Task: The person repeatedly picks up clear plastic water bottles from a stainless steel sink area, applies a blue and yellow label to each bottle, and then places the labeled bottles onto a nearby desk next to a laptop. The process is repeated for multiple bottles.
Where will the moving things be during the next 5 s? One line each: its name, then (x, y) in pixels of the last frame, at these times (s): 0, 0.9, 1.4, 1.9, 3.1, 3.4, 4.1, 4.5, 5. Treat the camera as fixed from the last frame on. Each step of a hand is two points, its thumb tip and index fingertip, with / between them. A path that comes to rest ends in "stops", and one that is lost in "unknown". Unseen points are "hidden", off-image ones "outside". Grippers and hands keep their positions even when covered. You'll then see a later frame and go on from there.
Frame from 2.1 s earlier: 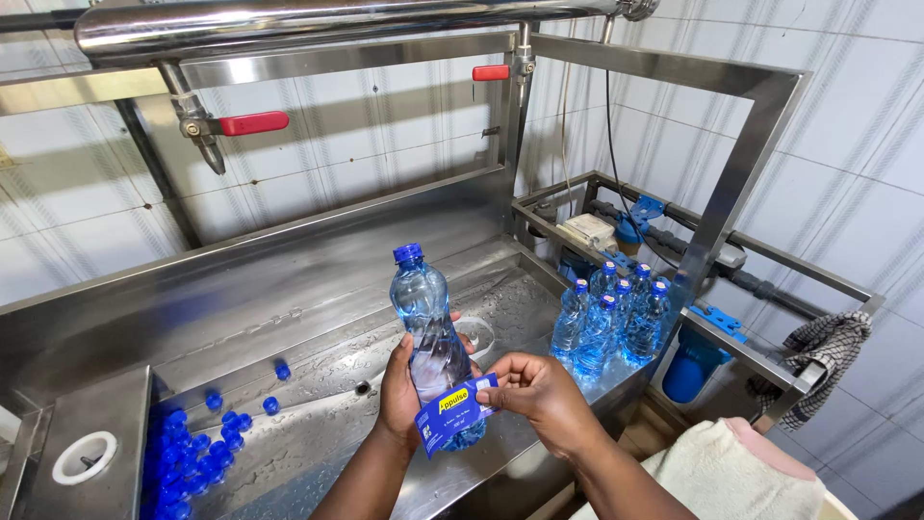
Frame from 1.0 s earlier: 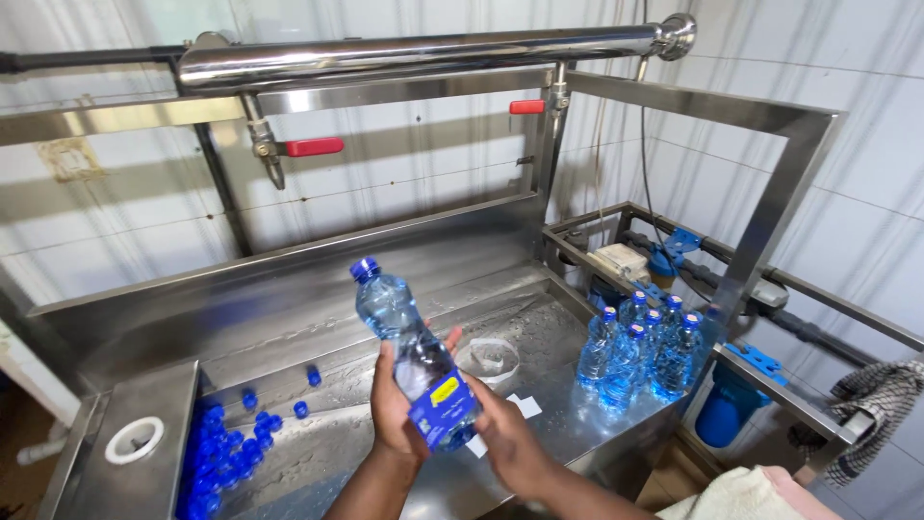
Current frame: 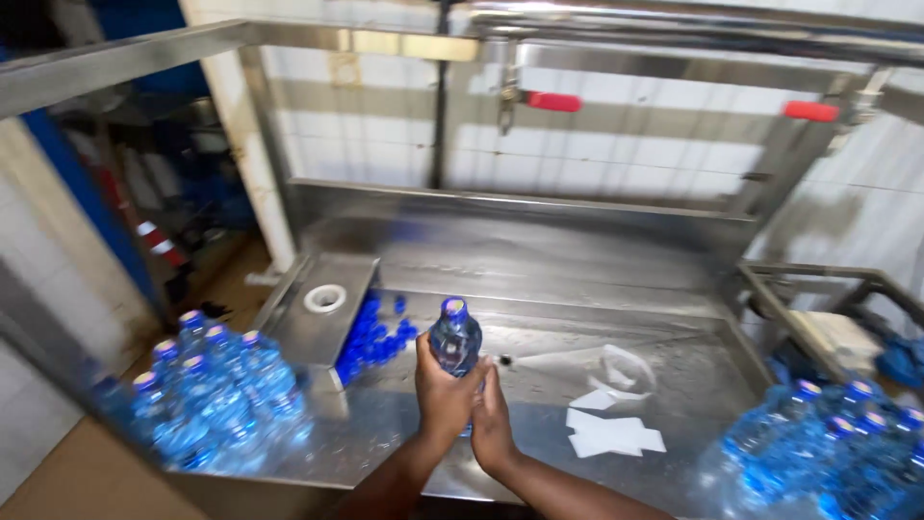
clear water bottle with blue cap: (456, 354) (277, 411) (259, 413) hidden hidden hidden hidden hidden hidden
blue and yellow label: hidden hidden hidden hidden hidden outside (713, 401) (673, 411) (674, 398)
left hand: (488, 359)/(449, 337) (280, 412)/(256, 385) (365, 402)/(362, 401) outside outside outside (718, 409)/(720, 404) (659, 363)/(658, 366) (691, 388)/(695, 369)
right hand: (478, 391)/(485, 355) (287, 454)/(301, 417) (350, 412)/(351, 407) outside unknown

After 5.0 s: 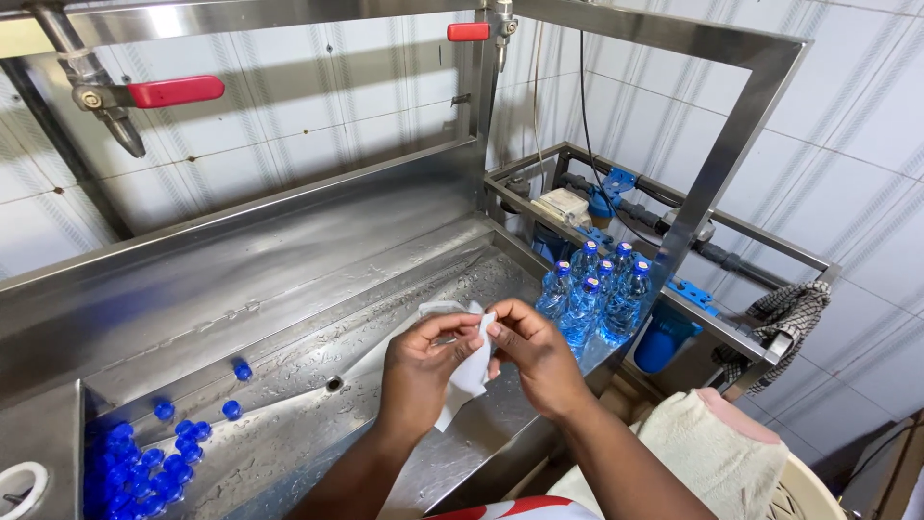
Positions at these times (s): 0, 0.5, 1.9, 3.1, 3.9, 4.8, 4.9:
blue and yellow label: (474, 357) (472, 360) (469, 357) (472, 335) (471, 331) (578, 332) (620, 326)
left hand: (481, 342)/(477, 319) (477, 345)/(479, 328) (475, 359)/(475, 362) (468, 350)/(477, 360) (477, 339)/(478, 343) (522, 323)/(558, 337) (551, 337)/(555, 332)
right hand: (488, 327)/(484, 327) (479, 331)/(478, 340) (474, 358)/(470, 342) (489, 321)/(485, 341) (486, 313)/(483, 331) (587, 340)/(595, 339) (637, 346)/(642, 348)

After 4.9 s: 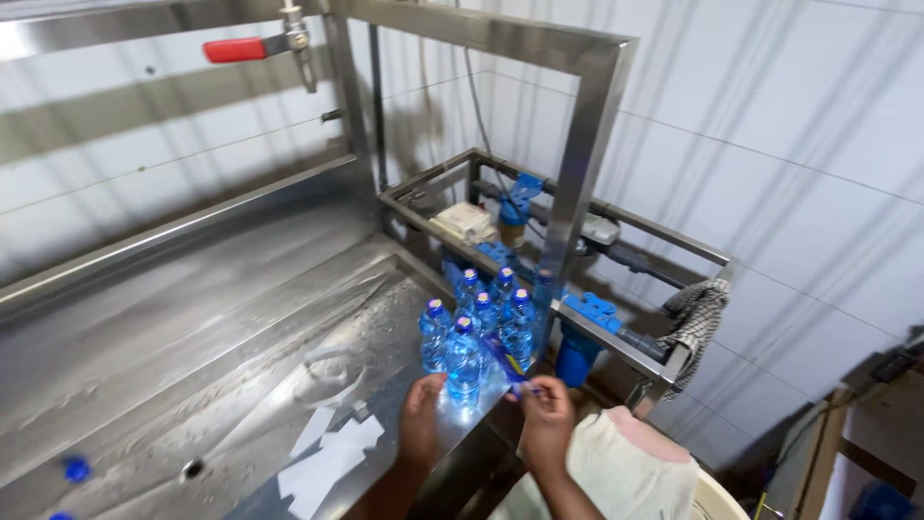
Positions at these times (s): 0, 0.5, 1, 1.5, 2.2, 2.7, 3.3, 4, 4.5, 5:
clear water bottle with blue cap: (462, 364) (457, 372) (323, 413) (201, 463) (230, 457) (211, 477) (189, 474) outside outside outside
blue and yellow label: (507, 363) (564, 405) (384, 496) (289, 510) (302, 507) outside outside hidden hidden hidden
left hand: (435, 384)/(442, 376) (478, 380)/(453, 362) (298, 394)/(336, 380) (175, 450)/(211, 386) (196, 447)/(234, 383) (170, 453)/(239, 419) (208, 488)/(196, 436) outside outside outside
right hand: (525, 384)/(531, 385) (601, 413)/(602, 407) (418, 464)/(428, 456) (335, 470)/(346, 460) (345, 467)/(355, 455) (309, 487)/(318, 444) (215, 420)/(191, 433) outside/(105, 495) outside outside

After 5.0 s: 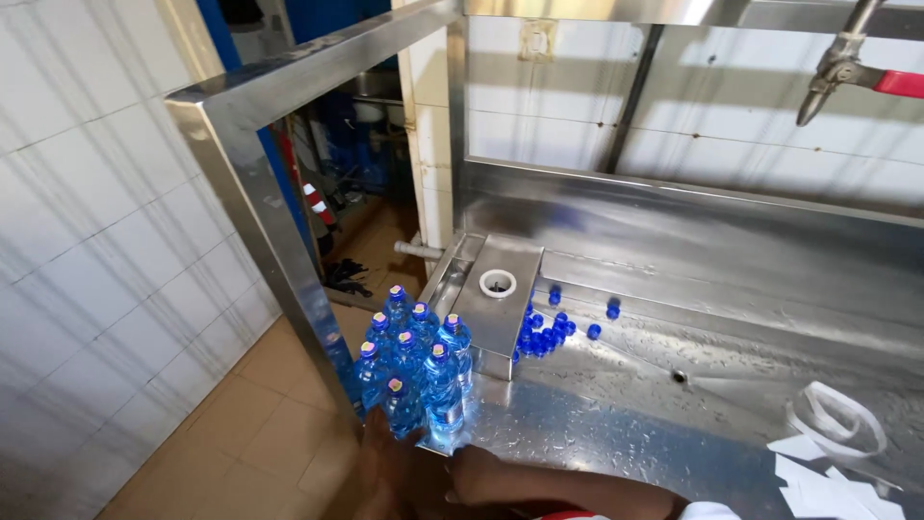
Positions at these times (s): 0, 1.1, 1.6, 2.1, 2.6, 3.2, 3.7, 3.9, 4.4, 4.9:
left hand: (423, 430)/(389, 393) outside unknown

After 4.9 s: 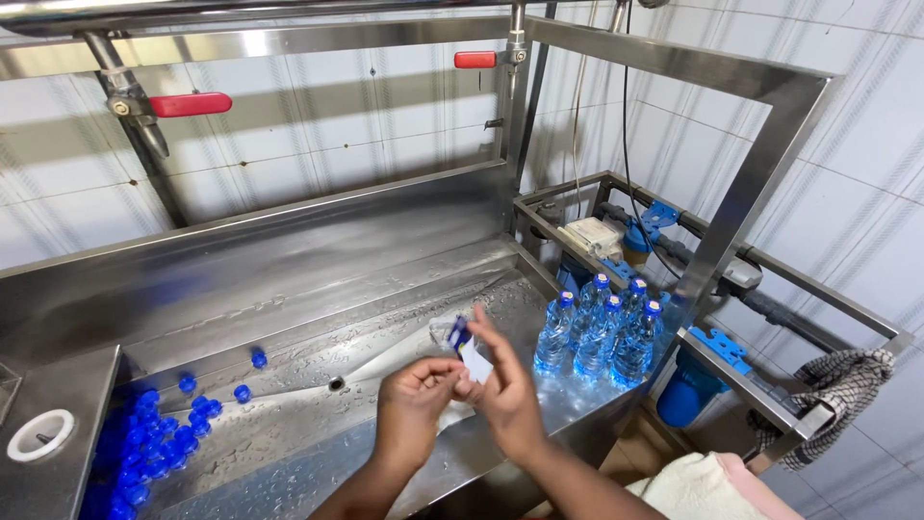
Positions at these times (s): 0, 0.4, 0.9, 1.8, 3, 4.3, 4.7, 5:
clear water bottle with blue cap: (554, 335) (554, 335) (554, 335) (548, 337) (411, 316) (369, 331) (329, 337) (315, 332)
blue and yellow label: (468, 348) (469, 366) (452, 334) (622, 388) (423, 391) (386, 391) (342, 400) (349, 386)
white label backing paper: (476, 361) (476, 367) (460, 399) hidden hidden hidden hidden hidden
left hand: (463, 374)/(465, 366) (465, 374)/(467, 379) (442, 337)/(440, 339) (561, 363)/(519, 331) (393, 320)/(417, 313) (347, 328)/(384, 321) (313, 330)/(371, 336) (297, 333)/(349, 318)
right hand: (455, 380)/(469, 323) (485, 350)/(471, 374) (478, 374)/(493, 358) (643, 403)/(640, 403) (454, 379)/(463, 386) (410, 377)/(428, 385) (383, 357)/(369, 336) (382, 347)/(369, 326)

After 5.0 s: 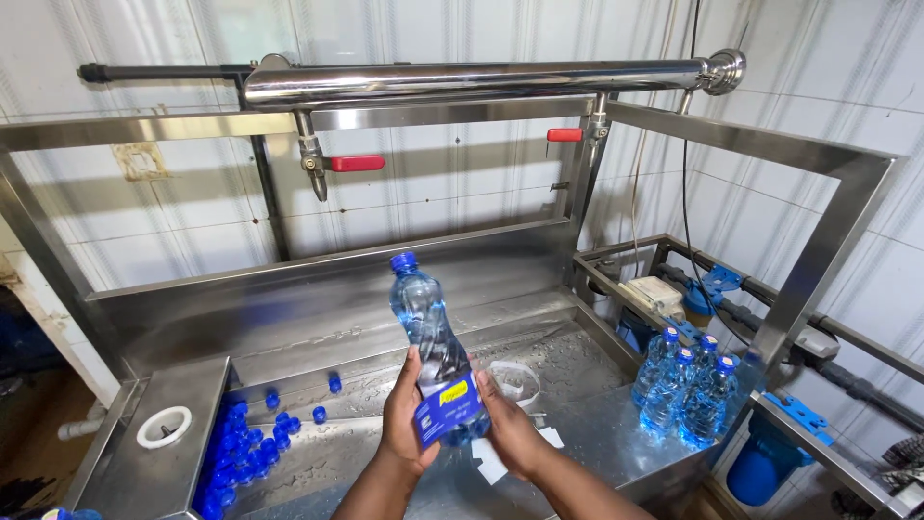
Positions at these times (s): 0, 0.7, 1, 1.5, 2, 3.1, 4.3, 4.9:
clear water bottle with blue cap: (436, 350) (428, 363) (383, 388) outside outside hidden hidden hidden
blue and yellow label: (449, 407) (450, 411) (396, 439) hidden hidden hidden hidden hidden
blue and yellow label: hidden hidden hidden hidden hidden hidden outside (593, 393)
left hand: (413, 352)/(451, 344) (443, 389)/(419, 374) (381, 412)/(375, 378) outside outside outside/(664, 505) outside (590, 378)/(598, 364)
right hand: (482, 373)/(463, 355) (440, 412)/(448, 371) (376, 464)/(380, 402) outside outside outside outside (595, 382)/(595, 385)

